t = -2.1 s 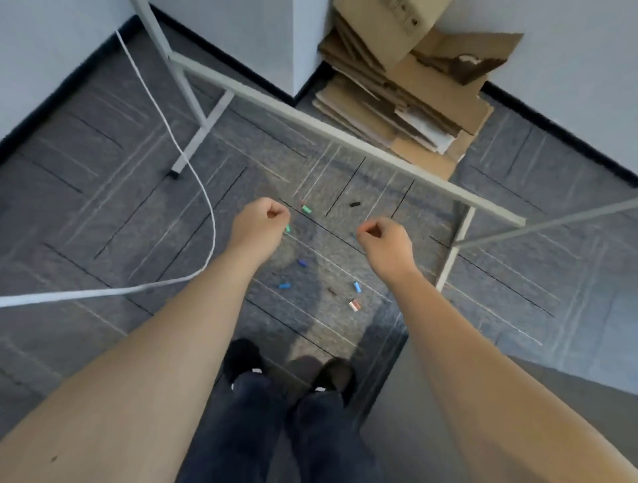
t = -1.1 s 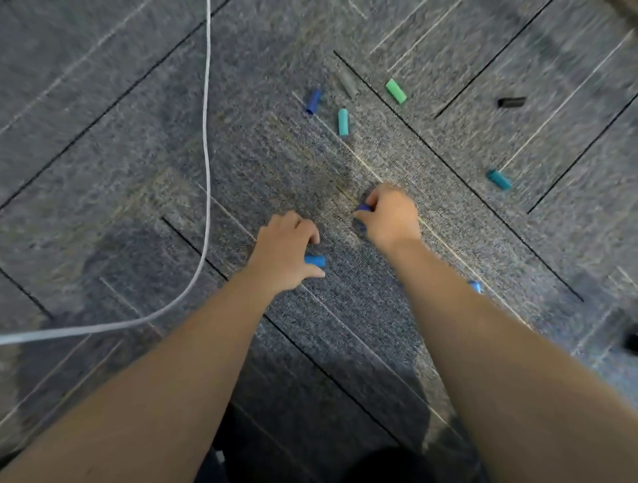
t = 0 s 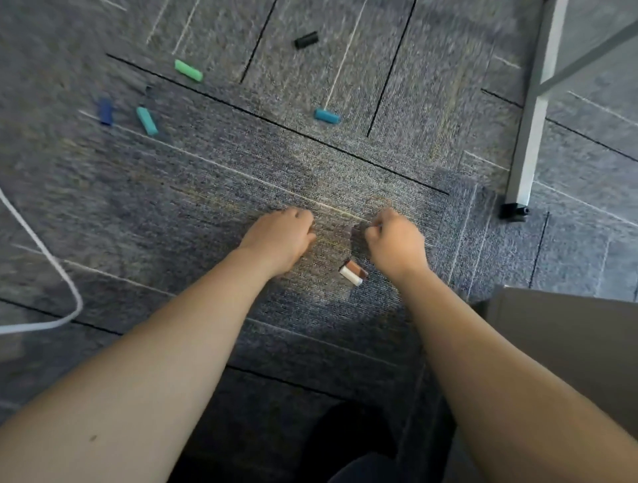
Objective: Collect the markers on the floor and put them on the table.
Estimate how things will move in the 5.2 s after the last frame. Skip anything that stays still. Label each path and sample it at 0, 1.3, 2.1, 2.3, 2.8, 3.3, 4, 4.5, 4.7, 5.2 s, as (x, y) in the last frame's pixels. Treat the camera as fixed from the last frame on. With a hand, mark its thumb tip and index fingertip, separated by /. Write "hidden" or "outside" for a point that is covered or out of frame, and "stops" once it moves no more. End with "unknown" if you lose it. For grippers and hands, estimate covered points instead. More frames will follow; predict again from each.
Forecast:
light blue marker cap: hidden (268, 98) (190, 63) (188, 65) (210, 78) (223, 93) (331, 118) (333, 117) (335, 114) outside
turquoise marker cap: (147, 121) (147, 121) (147, 121) (147, 121) (147, 121) (151, 127) (269, 65) (251, 6) outside outside
teal marker cap: (327, 116) (327, 116) (327, 116) (327, 116) (327, 116) (327, 116) (319, 116) (326, 111) (326, 109) outside
black marker cap: (306, 40) (306, 40) (306, 40) (306, 40) (306, 40) (306, 40) (306, 40) (317, 46) (307, 69) outside
left hand: (316, 228)/(305, 225) (147, 101)/(165, 109) (122, 102)/(99, 100) (108, 85)/(101, 90) (164, 83)/(141, 102) (167, 111)/(129, 123) (269, 65)/(261, 64) (303, 41)/(302, 28) (302, 68)/(292, 65) outside
right hand: (375, 221)/(374, 219) (263, 105)/(257, 102) (176, 67)/(194, 63) (179, 76)/(198, 75) (206, 88)/(208, 92) (212, 101)/(215, 101) (328, 123)/(330, 112) (323, 115)/(329, 116) (325, 112)/(330, 117) outside

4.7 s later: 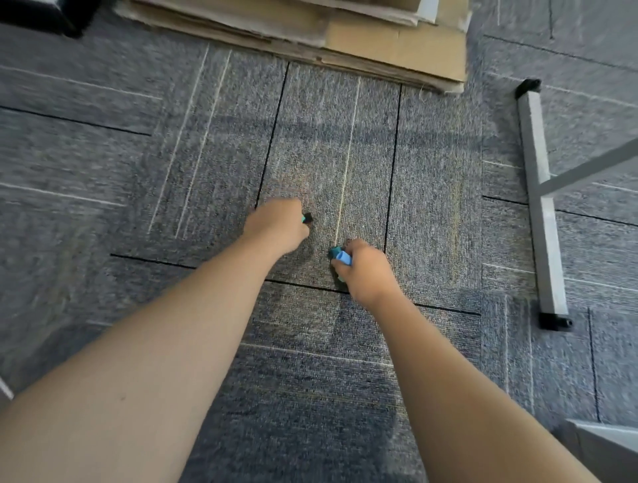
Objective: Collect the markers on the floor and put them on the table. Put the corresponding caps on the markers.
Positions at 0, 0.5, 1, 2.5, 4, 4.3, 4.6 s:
light blue marker cap: (344, 257) (335, 180) hidden hidden hidden hidden hidden
turquoise marker cap: (244, 221) (171, 200) hidden hidden hidden hidden hidden
teal marker cap: (334, 252) (303, 166) hidden hidden hidden hidden hidden
black marker cap: (307, 217) (206, 183) hidden hidden hidden hidden hidden
left hand: (303, 220)/(292, 215) (200, 202)/(202, 183) unknown
right hand: (334, 257)/(339, 256) (292, 188)/(333, 215) unknown

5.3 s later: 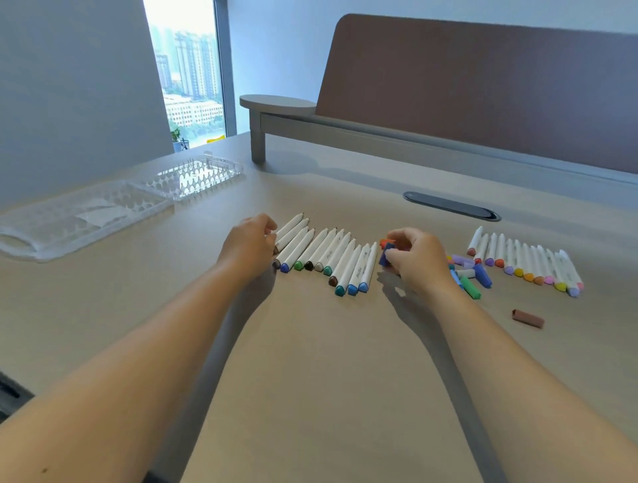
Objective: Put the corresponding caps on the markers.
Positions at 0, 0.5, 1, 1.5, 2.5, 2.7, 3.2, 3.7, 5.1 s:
navy marker cap: (387, 254) (359, 224) (359, 222) (393, 247) (433, 264) (420, 265) (423, 256) (398, 240) (288, 217)
white marker with navy end: (287, 226) (289, 225) (272, 203) (332, 227) (364, 257) (365, 260) (390, 261) (369, 252) hidden
white marker with brown end: (292, 233) (292, 233) (292, 233) (292, 233) (292, 233) (292, 233) (292, 233) (292, 233) (304, 222)
left hand: (268, 226)/(271, 221) (279, 230)/(275, 237) (276, 219)/(280, 227) (315, 249)/(329, 249) (330, 248)/(342, 247) (332, 250)/(346, 249) (361, 257)/(375, 263) (349, 256)/(354, 269) (285, 227)/(282, 229)
right hand: (389, 248)/(386, 231) (366, 229)/(362, 220) (366, 225)/(365, 220) (393, 252)/(383, 241) (435, 263)/(433, 256) (425, 263)/(416, 257) (432, 249)/(434, 248) (408, 227)/(411, 231) (394, 226)/(391, 225)

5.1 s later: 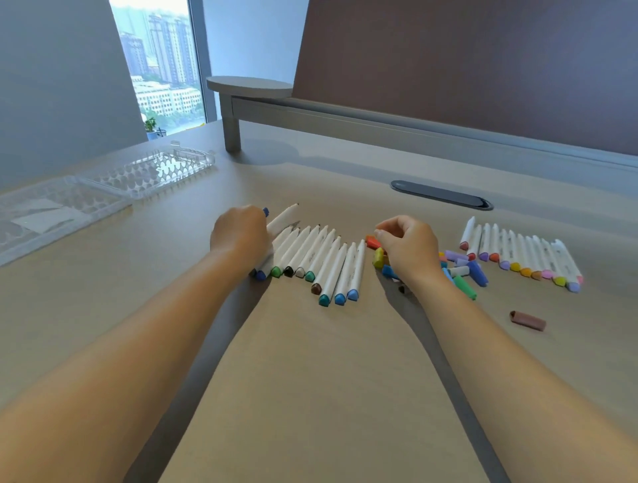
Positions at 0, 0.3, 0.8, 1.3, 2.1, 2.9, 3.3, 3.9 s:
light brown marker cap: (527, 321) (527, 320) (526, 318) (508, 267) (417, 243) (281, 222) (275, 219) (275, 219)
white marker with brown end: (280, 220) (350, 222) (452, 286) (448, 269) (375, 252) (265, 232) (261, 236) (253, 244)
white marker with gray end: hidden hidden (274, 250) (274, 250) (274, 250) (274, 250) (298, 239) (337, 221)
left hand: (259, 226)/(257, 229) (335, 236)/(330, 245) (451, 291)/(450, 298) (424, 276)/(427, 282) (356, 245)/(356, 260) (251, 227)/(244, 230) (265, 238)/(263, 237) (333, 230)/(325, 246)
right hand: (381, 222)/(378, 221) (441, 245)/(436, 240) (525, 314)/(518, 307) (494, 271)/(500, 270) (420, 228)/(422, 231) (369, 217)/(365, 211) (375, 219)/(371, 215) (424, 258)/(417, 250)

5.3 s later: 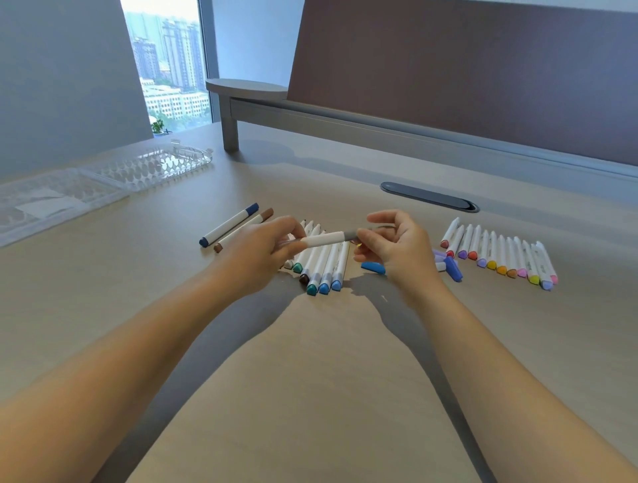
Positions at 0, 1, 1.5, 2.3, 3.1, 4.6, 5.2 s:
royal blue marker cap: (454, 269) (454, 269) (454, 269) (451, 262) (417, 227) (281, 217) (274, 215)
gray marker cap: (352, 235) (264, 216) stops
white marker with gray end: (319, 240) (251, 224) (246, 229) (238, 237) stops
white marker with royal blue end: (264, 246) (264, 246) (273, 236) (366, 225) (378, 226) (259, 221) (259, 232)
white marker with green end: (277, 244) (277, 244) (277, 244) (277, 244) (277, 244) (277, 244) (289, 233)
left hand: (305, 235)/(305, 234) (244, 226)/(239, 223) (260, 238)/(255, 242) (359, 232)/(354, 240) (351, 238)/(351, 238) (258, 218)/(248, 219) (275, 237)/(271, 247)
right hand: (356, 226)/(358, 221) (344, 205)/(339, 201) (394, 227)/(392, 222) (451, 257)/(453, 258) (412, 230)/(416, 220) (360, 211)/(356, 206) (403, 227)/(399, 223)

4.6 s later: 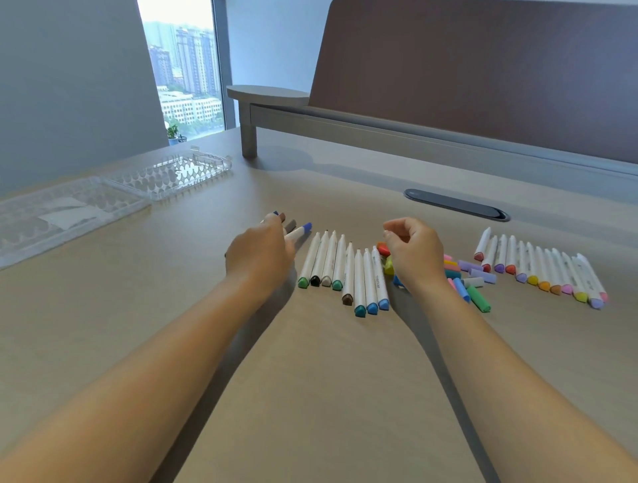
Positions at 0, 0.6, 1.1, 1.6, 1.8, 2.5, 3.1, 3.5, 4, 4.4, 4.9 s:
green marker cap: (478, 299) (478, 299) (478, 299) (472, 292) (479, 269) (423, 258) (395, 219) (322, 233) (309, 228) stops
white marker with royal blue end: (293, 236) (297, 250) (301, 267) (301, 267) (301, 267) (301, 267) (301, 267) (301, 267) (301, 267) (301, 267) hidden
white marker with green end: (309, 260) (316, 246) (356, 238) (399, 261) (404, 240) (377, 260) (363, 231) (309, 243) hidden hidden hidden
white marker with black end: (320, 259) (320, 259) (320, 259) (320, 259) (320, 259) (320, 259) (320, 259) (320, 259) (320, 259) (329, 246) (352, 244)
left hand: (284, 229)/(273, 231) (301, 249)/(296, 259) (346, 243)/(340, 253) (403, 264)/(393, 268) (384, 257)/(389, 265) (349, 250)/(354, 244) (345, 226)/(338, 238) (298, 238)/(290, 243) (326, 251)/(312, 256) (316, 254)/(307, 257) (334, 256)/(333, 263)
right hand: (391, 223)/(386, 217) (438, 240)/(432, 234) (489, 267)/(481, 265) (474, 285)/(469, 290) (483, 264)/(475, 264) (424, 253)/(413, 239) (406, 219)/(401, 207) (400, 233)/(398, 223) (429, 247)/(425, 241) (429, 270)/(429, 266) (428, 265)/(424, 255)

